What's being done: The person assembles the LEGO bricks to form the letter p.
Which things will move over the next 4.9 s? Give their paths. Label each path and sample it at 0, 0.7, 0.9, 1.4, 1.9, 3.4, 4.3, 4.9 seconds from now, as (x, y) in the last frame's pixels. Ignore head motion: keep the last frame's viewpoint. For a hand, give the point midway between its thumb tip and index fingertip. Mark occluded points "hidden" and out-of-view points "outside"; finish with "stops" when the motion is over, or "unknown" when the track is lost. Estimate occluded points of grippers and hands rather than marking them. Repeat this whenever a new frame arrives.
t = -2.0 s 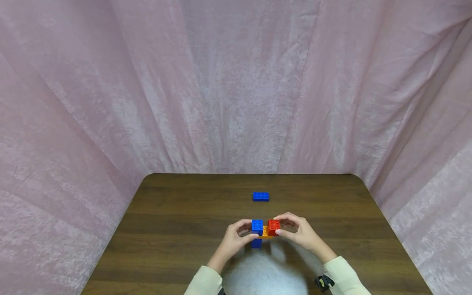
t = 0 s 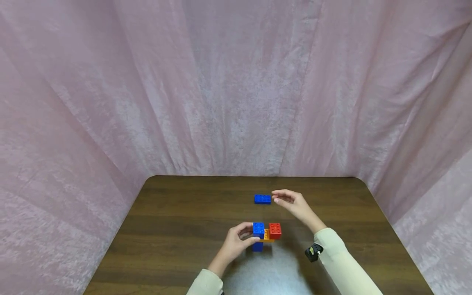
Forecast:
right hand: (272, 196) (270, 183) (271, 185) (269, 193) (267, 196) (266, 201) (269, 195) (270, 198)

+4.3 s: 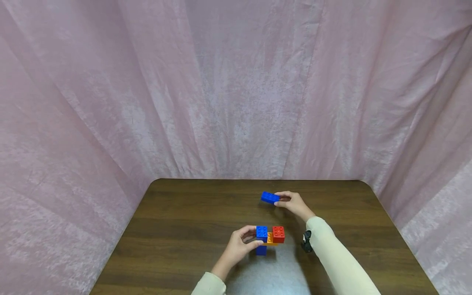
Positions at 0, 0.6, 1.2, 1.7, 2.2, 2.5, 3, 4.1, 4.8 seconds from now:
long blue LEGO brick: (271, 198) (270, 200) (270, 206) (268, 215) (268, 225) stops
right hand: (273, 198) (273, 200) (274, 206) (272, 214) (272, 225) (272, 227) (272, 229) (264, 227) (263, 228)

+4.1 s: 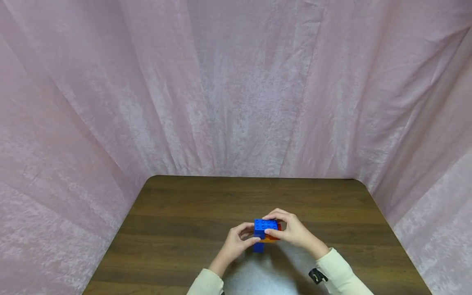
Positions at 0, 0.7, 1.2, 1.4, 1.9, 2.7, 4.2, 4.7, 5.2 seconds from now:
red square LEGO block: (279, 229) (279, 229) (279, 229) (279, 229) (279, 229) (281, 229) (272, 223) (269, 221) (267, 223)
long blue LEGO brick: (265, 225) (266, 225) (266, 226) (266, 226) (266, 225) (267, 226) (260, 214) (257, 211) (255, 213)
left hand: (256, 232) (256, 231) (256, 232) (256, 232) (257, 232) (255, 234) (249, 228) stops
right hand: (262, 225) (261, 225) (262, 225) (262, 225) (262, 225) (272, 224) (273, 217) (268, 217) (267, 220)

